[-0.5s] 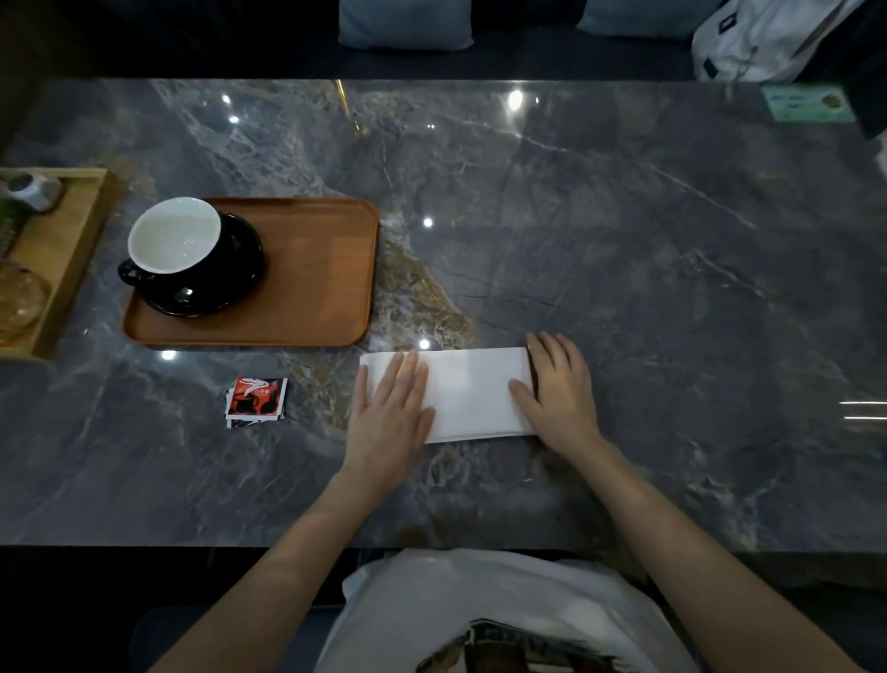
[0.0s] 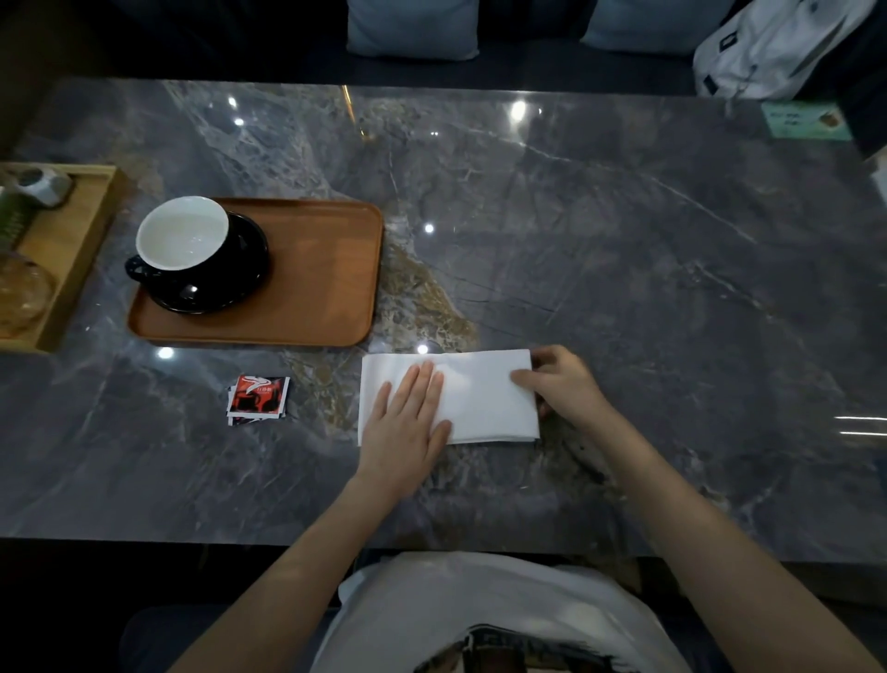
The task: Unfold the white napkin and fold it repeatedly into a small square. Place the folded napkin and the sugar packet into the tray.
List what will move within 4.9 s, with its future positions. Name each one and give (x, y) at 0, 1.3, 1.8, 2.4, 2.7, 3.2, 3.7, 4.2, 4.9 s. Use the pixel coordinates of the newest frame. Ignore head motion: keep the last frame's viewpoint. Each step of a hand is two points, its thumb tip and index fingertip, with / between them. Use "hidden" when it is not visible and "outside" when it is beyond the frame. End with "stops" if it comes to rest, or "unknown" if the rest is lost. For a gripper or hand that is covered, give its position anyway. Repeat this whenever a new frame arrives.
white napkin: (449, 397) (402, 395) (401, 399) (406, 397) (396, 392) (345, 347) (325, 235) (337, 237) (329, 228)
left hand: (443, 408)/(429, 383) (346, 401)/(363, 385) (383, 411)/(374, 381) (389, 402)/(373, 359) (381, 403)/(365, 357) (327, 336)/(334, 302) (296, 235)/(296, 229) (296, 240)/(303, 225) (295, 229)/(305, 213)
right hand: (513, 372)/(523, 360) (360, 378)/(378, 365) (409, 403)/(420, 369) (430, 400)/(449, 355) (408, 397)/(422, 352) (361, 316)/(347, 306) (356, 209)/(361, 214) (365, 206)/(376, 208) (362, 234)/(374, 223)

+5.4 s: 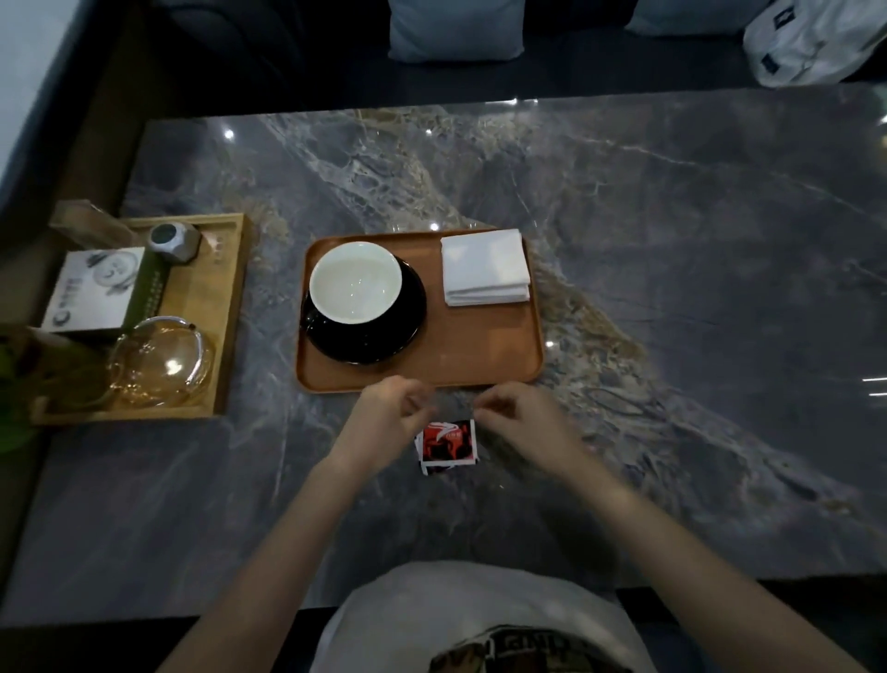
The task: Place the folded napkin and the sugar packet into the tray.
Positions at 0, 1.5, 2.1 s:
red and black sugar packet: (448, 443) (500, 351) hidden
red and black sugar packet: (443, 450) (487, 391) (501, 358)
left hand: (435, 410)/(430, 395) (461, 379)/(462, 375) (480, 346)/(471, 343)
right hand: (473, 411)/(470, 401) (516, 336)/(512, 331) (530, 331)/(507, 329)

